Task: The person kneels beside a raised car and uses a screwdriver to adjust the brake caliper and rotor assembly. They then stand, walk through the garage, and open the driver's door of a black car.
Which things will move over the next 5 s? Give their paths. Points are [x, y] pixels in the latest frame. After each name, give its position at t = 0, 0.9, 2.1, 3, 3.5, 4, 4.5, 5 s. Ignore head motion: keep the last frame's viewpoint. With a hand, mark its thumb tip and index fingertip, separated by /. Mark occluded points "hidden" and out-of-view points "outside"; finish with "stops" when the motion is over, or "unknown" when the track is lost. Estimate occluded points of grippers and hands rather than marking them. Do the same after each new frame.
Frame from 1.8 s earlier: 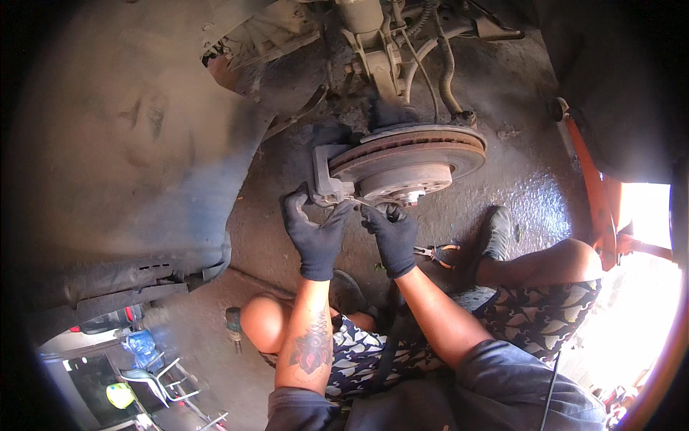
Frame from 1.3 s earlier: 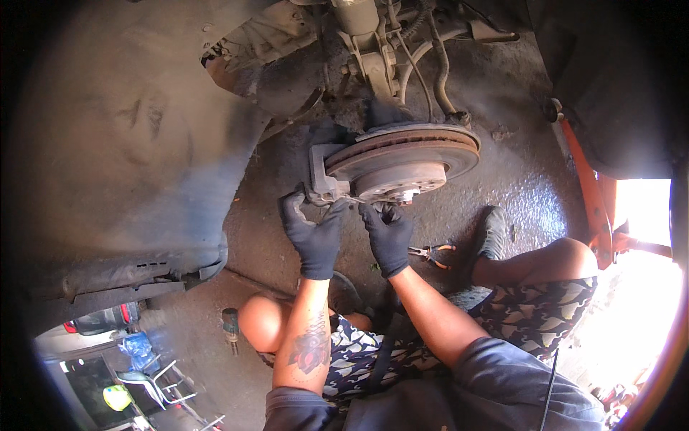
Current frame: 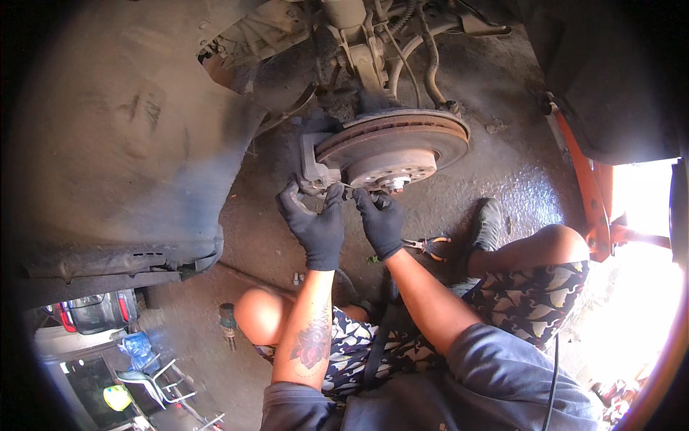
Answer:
bent wire caliper spring clip: [347, 187] [356, 175] [343, 174] [344, 202] [368, 202] [362, 202] [367, 199] [364, 193]
left hand: [334, 188]/[303, 184] [332, 196]/[305, 173] [327, 189]/[306, 170] [321, 190]/[306, 167] [365, 211]/[375, 210] [349, 211]/[359, 207] [353, 206]/[362, 204] [358, 200]/[360, 192]
right hand: [360, 194]/[358, 201] [376, 186]/[375, 182] [351, 185]/[353, 173] [343, 216]/[346, 214] [389, 191]/[392, 215] [374, 187]/[369, 207] [365, 195]/[368, 199] [361, 185]/[369, 190]

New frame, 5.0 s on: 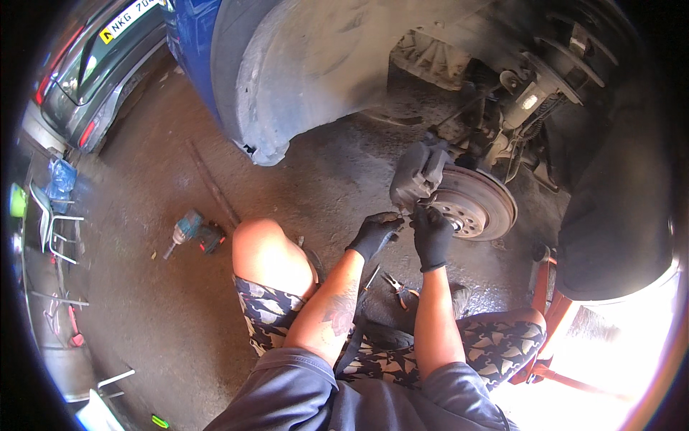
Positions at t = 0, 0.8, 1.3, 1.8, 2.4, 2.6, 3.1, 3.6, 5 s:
bent wire caliper spring clip: [409, 217] [411, 209] [429, 218] [440, 211] [441, 212] [428, 212] [412, 212] [415, 208] [403, 199]
left hand: [400, 218]/[400, 214] [391, 205]/[399, 205] [408, 211]/[414, 218] [420, 216]/[424, 225] [411, 209]/[419, 216] [402, 225]/[399, 220] [406, 220]/[401, 215] [410, 220]/[405, 217] [399, 206]/[400, 208]
right hand: [419, 210]/[418, 218] [421, 207]/[419, 209] [438, 211]/[430, 215] [446, 207]/[435, 208] [450, 207]/[440, 211] [433, 216]/[430, 218] [414, 218]/[415, 217] [418, 218]/[417, 213] [409, 213]/[407, 208]

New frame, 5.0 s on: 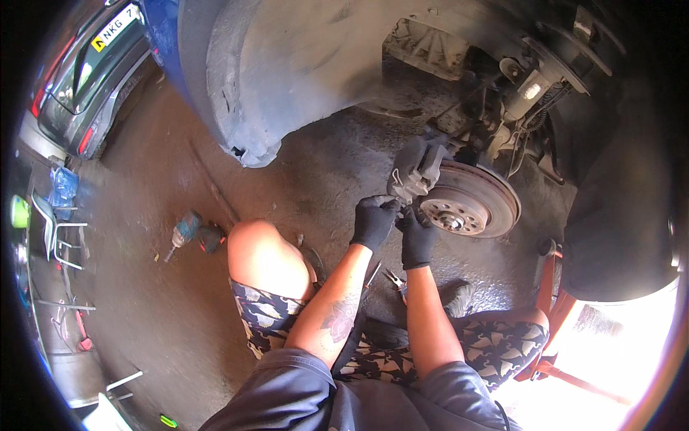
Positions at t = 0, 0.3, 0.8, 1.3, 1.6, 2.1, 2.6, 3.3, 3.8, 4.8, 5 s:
bent wire caliper spring clip: [402, 194] [397, 195] [400, 194] [392, 192] [398, 193] [407, 199] [418, 203] [425, 198] stops
left hand: [398, 201]/[398, 203] [395, 202]/[391, 203] [399, 202]/[396, 203] [394, 193]/[394, 185] [403, 196]/[400, 188] [419, 206]/[418, 198] [430, 210]/[427, 202] [432, 216]/[431, 199] [424, 213]/[429, 199] [403, 195]/[415, 199] [407, 193]/[416, 197]
right hand: [408, 208]/[405, 203] [403, 210]/[403, 202] [404, 208]/[408, 200] [399, 209]/[398, 206] [397, 209]/[398, 205] [399, 207]/[394, 203] [398, 212]/[395, 204] [401, 214]/[394, 203] [408, 207]/[403, 194] [440, 208]/[433, 202] [432, 206]/[430, 201]

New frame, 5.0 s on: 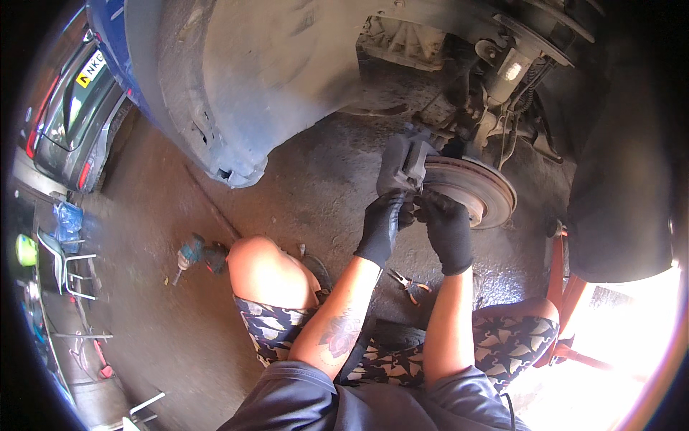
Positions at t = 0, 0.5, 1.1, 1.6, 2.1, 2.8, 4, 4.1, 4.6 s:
left hand: [397, 193]/[407, 196] [405, 192]/[412, 195] [401, 191]/[411, 190] [398, 193]/[407, 190] [397, 192]/[405, 188] [410, 193]/[419, 193] [405, 202]/[419, 199] [406, 205]/[419, 202] [394, 199]/[405, 195]
right hand: [423, 204]/[421, 199] [425, 197]/[425, 196] [424, 196]/[424, 195] [417, 204]/[416, 196] [409, 220]/[406, 202] [422, 218]/[413, 199] [423, 205]/[412, 204] [423, 211]/[411, 207] [424, 210]/[415, 200]

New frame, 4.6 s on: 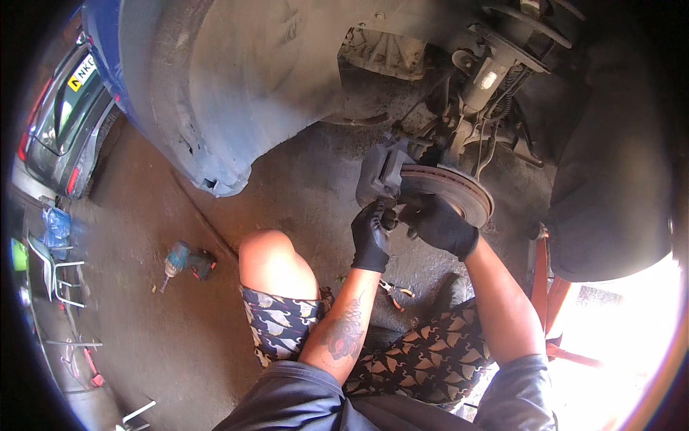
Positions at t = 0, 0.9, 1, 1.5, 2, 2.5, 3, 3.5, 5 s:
bent wire caliper spring clip: [395, 204] [395, 205] [387, 210] [386, 209] [381, 211] [383, 210] [377, 204] stops
left hand: [378, 204]/[389, 201] [376, 207]/[387, 206] [358, 209]/[368, 209] [383, 218]/[380, 213] [374, 217]/[377, 210] [386, 230]/[387, 222] [373, 231]/[370, 219] [377, 233]/[372, 218] [378, 231]/[368, 213]
right hand: [406, 214]/[398, 205] [403, 202]/[406, 196] [403, 202]/[407, 196] [402, 199]/[407, 195] [401, 199]/[407, 195] [401, 197]/[402, 185] [441, 161]/[440, 156] [440, 150]/[435, 142] [447, 151]/[441, 144]

